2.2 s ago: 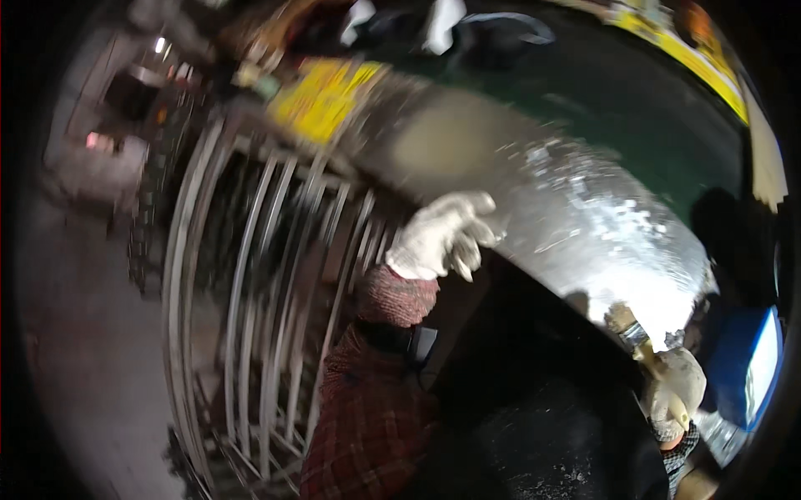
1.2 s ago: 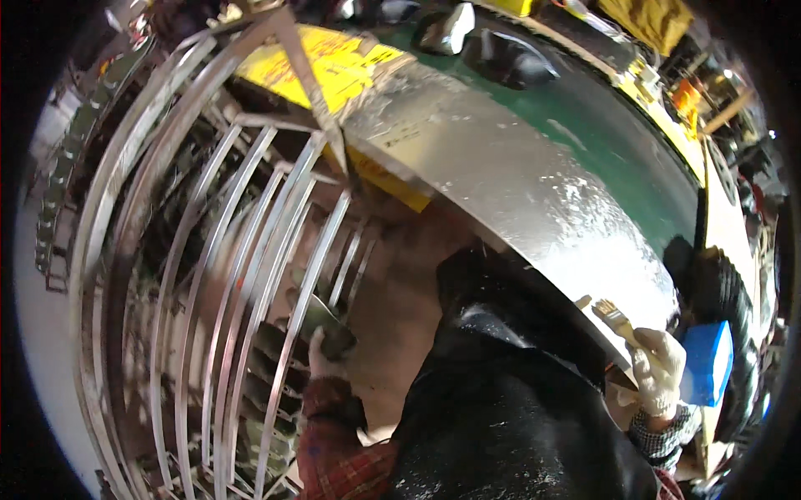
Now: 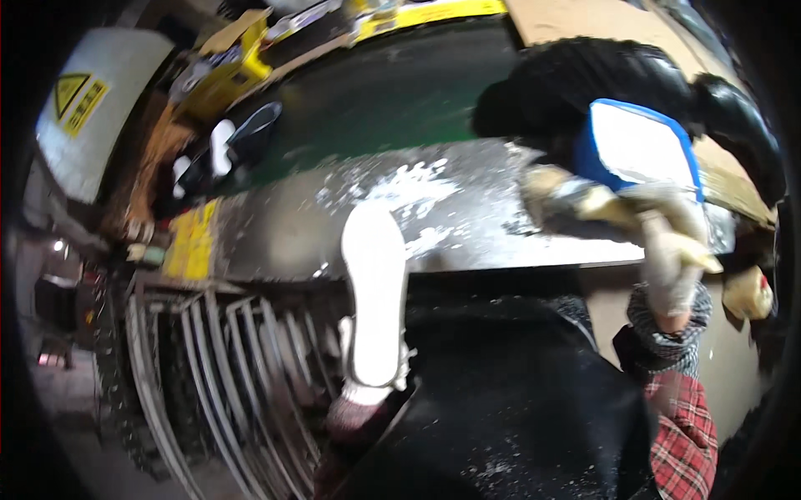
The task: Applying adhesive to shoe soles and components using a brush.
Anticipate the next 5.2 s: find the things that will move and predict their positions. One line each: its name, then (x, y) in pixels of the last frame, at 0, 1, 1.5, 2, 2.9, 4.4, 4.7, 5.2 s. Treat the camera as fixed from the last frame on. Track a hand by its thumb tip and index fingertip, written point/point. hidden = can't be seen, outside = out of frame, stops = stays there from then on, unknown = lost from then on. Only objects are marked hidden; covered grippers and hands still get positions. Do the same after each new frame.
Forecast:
wooden-handled glue brush: (613, 210) (383, 261) (403, 353) (416, 266) (644, 258) (726, 150) (687, 177) (491, 211)
olive shoe with white sole: (374, 294) (436, 254) (438, 259) (376, 277) (257, 124) stops
black rubber boot upper: hidden hidden hidden hidden hidden (303, 195) (363, 204) (397, 258)
left hand: (335, 320)/(402, 328) (352, 298)/(392, 279) (347, 301)/(390, 280) (301, 300)/(348, 285) (503, 80)/(511, 98) (283, 230)/(292, 218) (378, 243)/(398, 253) (397, 279)/(404, 269)
right hand: (638, 220)/(625, 198) (387, 285)/(394, 281) (437, 344)/(426, 327) (444, 285)/(418, 266) (631, 365)/(658, 329) (747, 189)/(739, 161) (688, 175)/(688, 169) (513, 251)/(502, 214)

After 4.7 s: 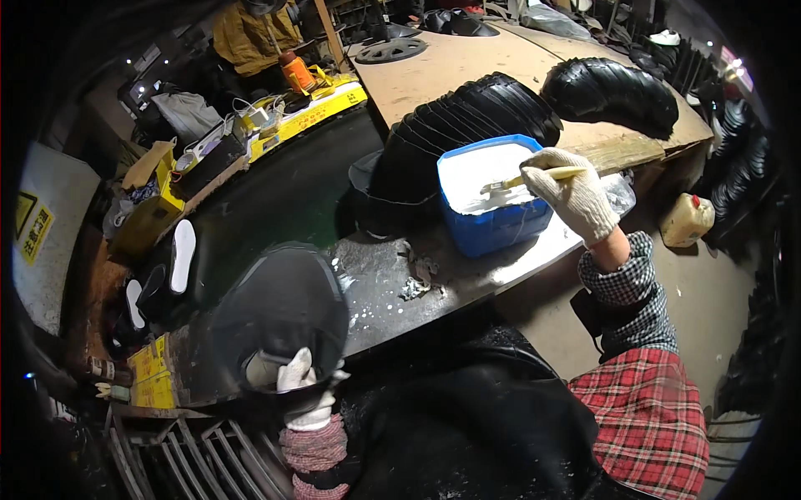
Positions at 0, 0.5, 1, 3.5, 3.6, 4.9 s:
wooden-handled glue brush: (528, 177) (346, 296) (289, 266) (318, 365) (326, 376) (397, 285)
olive shoe with white sole: hidden hidden hidden hidden outside (296, 385)
black rubber boot upper: (278, 319) (319, 356) (311, 357) (162, 284) stops
left hand: (295, 348)/(315, 352) (320, 373)/(323, 363) (294, 380)/(300, 367) outside outside/(328, 499) (284, 428)/(343, 412)
right hand: (527, 176)/(528, 170) (375, 319)/(352, 296) (295, 269)/(288, 259) (315, 370)/(330, 349) (323, 384)/(334, 362) (414, 282)/(407, 270)

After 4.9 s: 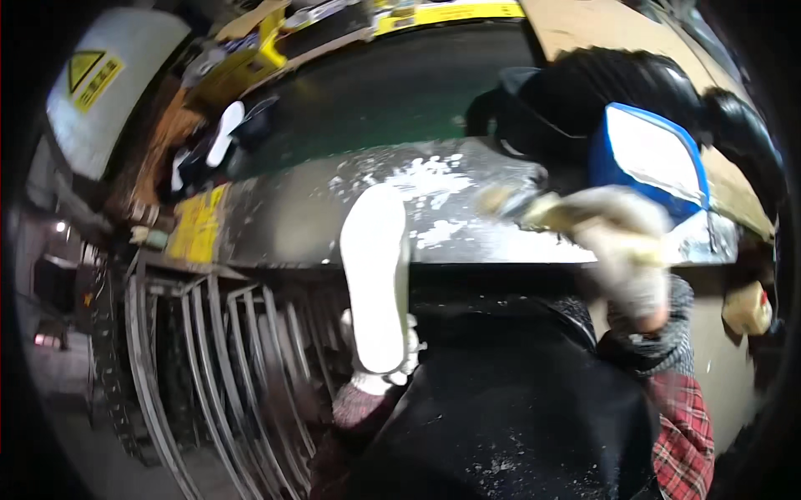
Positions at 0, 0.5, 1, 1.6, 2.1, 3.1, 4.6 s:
wooden-handled glue brush: (557, 215) (402, 221) (386, 308) (464, 158) (407, 239) (668, 74) (385, 185)
olive shoe with white sole: (378, 278) (424, 277) (422, 248) (425, 277) (379, 267) (272, 114) (272, 114)
black rubber boot upper: (528, 115) (528, 115) (528, 115) (528, 115) (528, 115) (532, 126) (375, 248)
stack of black boot uppers: (619, 97) (619, 97) (619, 97) (619, 97) (619, 97) (612, 77) (579, 88)
left hand: (333, 316)/(405, 319) (355, 308)/(408, 294) (348, 293)/(384, 276) (352, 310)/(398, 294) (324, 292)/(383, 292) (501, 101)/(507, 116) (382, 264)/(379, 240)
right hand: (577, 220)/(572, 204) (417, 223)/(415, 213) (406, 305)/(402, 293) (471, 165)/(466, 162) (430, 260)/(411, 242) (652, 81)/(656, 73) (418, 201)/(405, 167)

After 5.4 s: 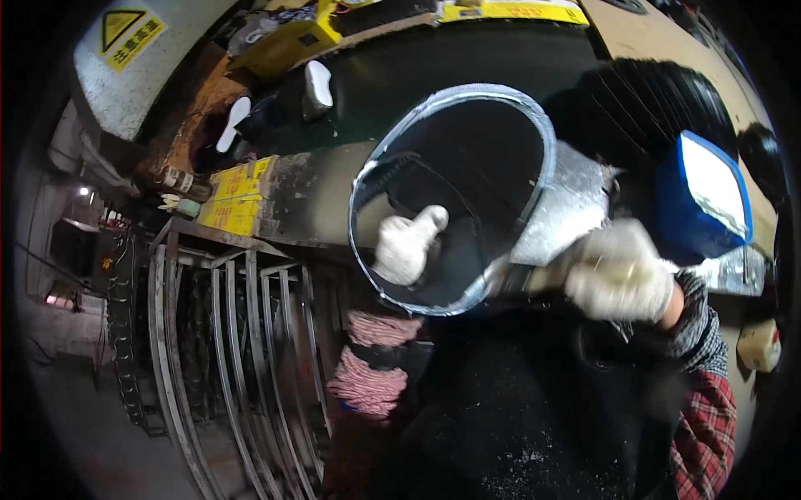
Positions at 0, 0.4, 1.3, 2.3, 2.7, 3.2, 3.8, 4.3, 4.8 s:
wooden-handled glue brush: (551, 279) (647, 166) (593, 207) (548, 194) (557, 242) (740, 187) (715, 230) (499, 280) (499, 250)
olive shoe with white sole: hidden hidden hidden hidden (353, 414) (361, 282) (429, 271) (450, 275) (449, 263)
black rubber boot upper: (451, 200) (441, 228) (359, 129) (289, 110) stops
left hand: (435, 214)/(441, 239) (453, 250)/(457, 257) (389, 152)/(369, 138) (363, 416)/(367, 421) (353, 412)/(366, 402) (354, 361)/(400, 288) (389, 302)/(463, 312) (399, 305)/(451, 291) (411, 286)/(446, 278)
right hand: (565, 298)/(555, 276) (656, 196)/(646, 171) (607, 226)/(606, 202) (581, 208)/(572, 185) (569, 246)/(565, 228) (765, 198)/(761, 183) (731, 239)/(722, 227) (515, 244)/(503, 237) (487, 283)/(487, 275)

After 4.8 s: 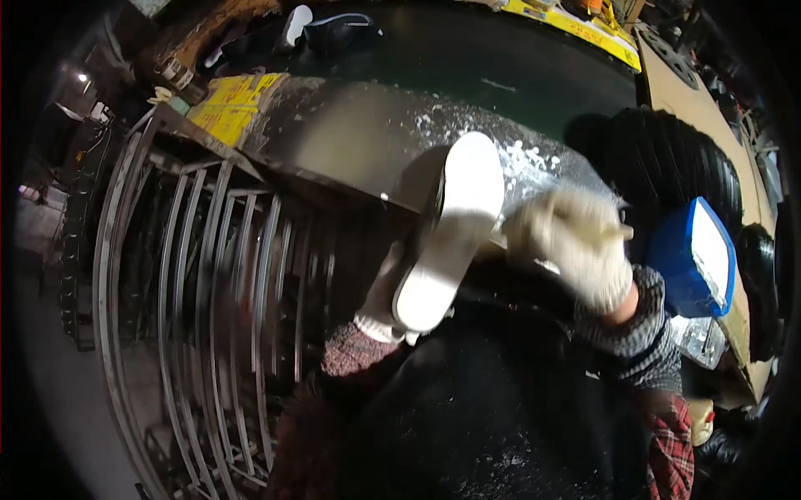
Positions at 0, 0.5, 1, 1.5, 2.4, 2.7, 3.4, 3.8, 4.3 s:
wooden-handled glue brush: (532, 229) (488, 314) (512, 218) (681, 250) (720, 310) (684, 250) (463, 163) (616, 225) (618, 244)
olive shoe with white sole: (451, 231) (444, 233) (418, 238) (390, 27) stops
black rubber boot upper: hidden hidden hidden hidden (392, 192) (395, 203) (479, 161) (483, 165) (537, 229)
left hand: (405, 241)/(450, 242) (388, 240)/(444, 241) (346, 252)/(416, 270) (439, 94)/(445, 96) (313, 182)/(337, 177) (392, 233)/(393, 206) (460, 216)/(468, 210) (452, 197)/(446, 185) (491, 248)/(495, 230)
right hand: (511, 256)/(510, 249) (533, 321)/(525, 303) (516, 240)/(507, 228) (678, 293)/(690, 269) (718, 325)/(727, 321) (695, 284)/(695, 263) (489, 205)/(477, 159) (607, 256)/(596, 236) (634, 284)/(629, 229)

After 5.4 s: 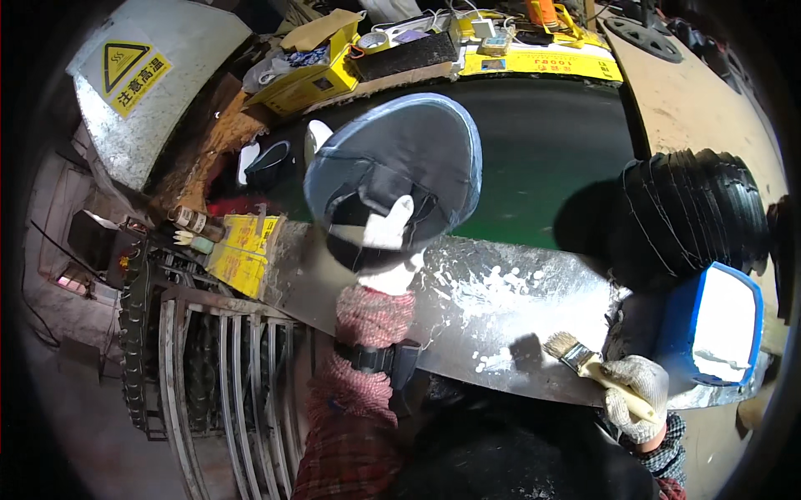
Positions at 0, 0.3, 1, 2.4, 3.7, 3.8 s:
wooden-handled glue brush: (597, 372) (539, 367) (583, 345) (488, 428) (467, 337) (474, 327)
olive shoe with white sole: hidden hidden hidden (361, 440) (435, 373) (435, 372)
black rubber boot upper: (394, 181) (442, 282) (367, 169) (309, 174) stops
left hand: (413, 208)/(416, 215) (446, 312)/(445, 301) (364, 206)/(362, 202) (359, 447)/(374, 437) (385, 390)/(445, 392) (389, 388)/(445, 394)
right hand: (599, 394)/(610, 370) (535, 421)/(529, 380) (583, 370)/(593, 338) (495, 430)/(482, 421) (475, 364)/(462, 343) (484, 327)/(466, 312)

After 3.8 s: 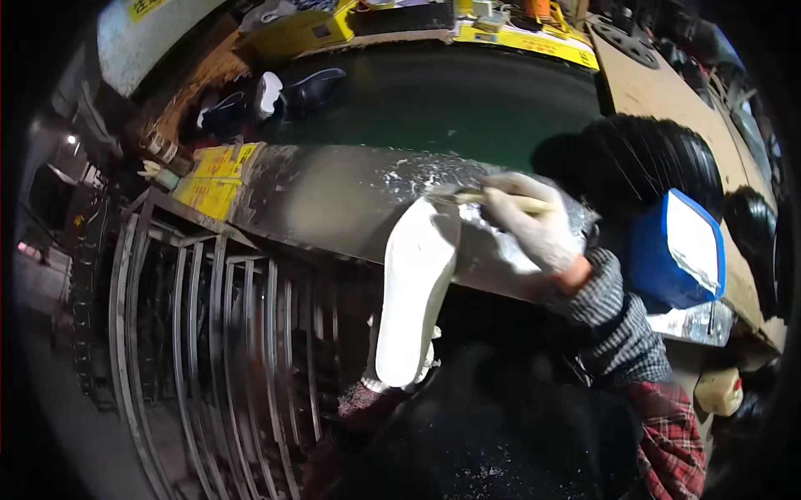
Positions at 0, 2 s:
wooden-handled glue brush: (486, 197) (491, 301)
olive shoe with white sole: (417, 290) (406, 255)
left hand: (366, 311)/(428, 313) (353, 281)/(395, 284)
right hand: (497, 193)/(476, 187) (507, 333)/(489, 307)

